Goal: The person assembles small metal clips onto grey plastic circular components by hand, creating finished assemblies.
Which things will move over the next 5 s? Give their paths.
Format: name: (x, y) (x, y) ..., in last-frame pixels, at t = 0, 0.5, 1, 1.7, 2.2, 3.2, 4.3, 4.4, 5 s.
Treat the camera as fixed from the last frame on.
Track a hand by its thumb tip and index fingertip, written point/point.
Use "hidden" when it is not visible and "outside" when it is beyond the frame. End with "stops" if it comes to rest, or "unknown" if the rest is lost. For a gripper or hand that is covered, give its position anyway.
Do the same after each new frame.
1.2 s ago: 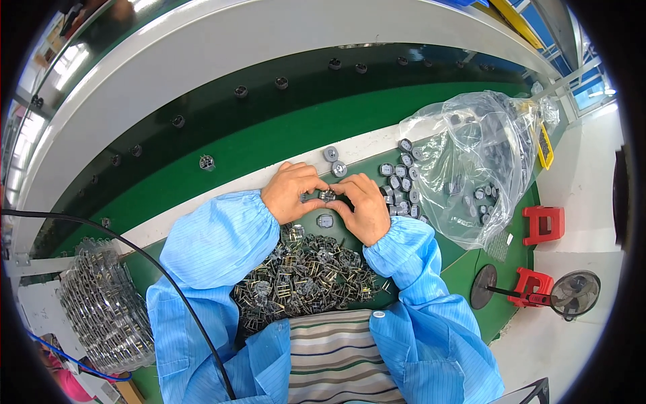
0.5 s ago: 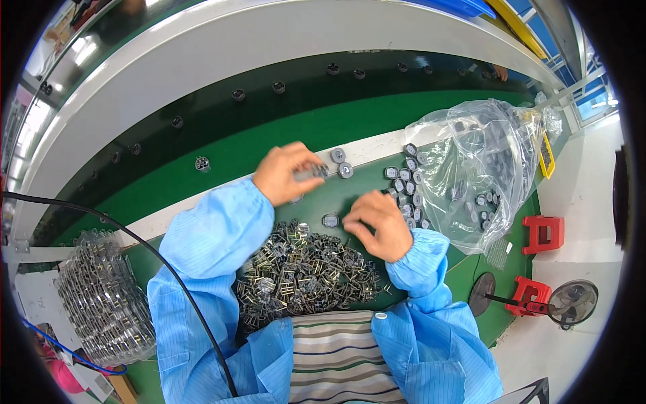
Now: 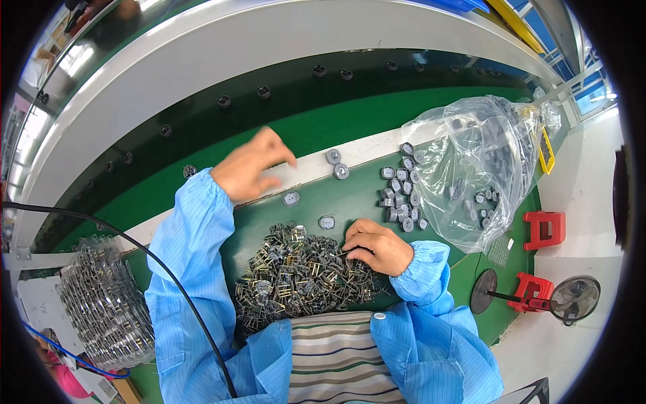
grey round cap with metal clip fitted: (247, 173) (188, 171) stops
grey round plastic cap: (292, 198) (316, 191) (322, 194) (325, 198) (323, 199) (275, 147) (250, 151) stops
small metal clip: hidden (354, 246) (352, 201) (345, 198) (322, 197) (274, 145) (250, 149) stops
grey round plastic cap: (327, 222) (327, 222) (327, 222) (327, 222) (327, 222) (327, 222) (320, 204) stops
small metal clip: hidden hidden hidden hidden hidden hidden (354, 216) (353, 211) (321, 203)
left hand: (279, 185)/(293, 164) (317, 207)/(322, 183) (323, 208)/(321, 185) (322, 209)/(322, 192) (323, 209)/(320, 191) (278, 154)/(273, 144) (326, 218)/(327, 195) (321, 215)/(319, 191) (318, 216)/(316, 197)
right hand: (348, 256)/(349, 250) (358, 254)/(358, 246) (354, 216)/(354, 210) (359, 201)/(353, 193) (332, 197)/(335, 192) (348, 249)/(346, 240) (358, 215)/(365, 209) (358, 209)/(363, 207) (331, 200)/(334, 195)

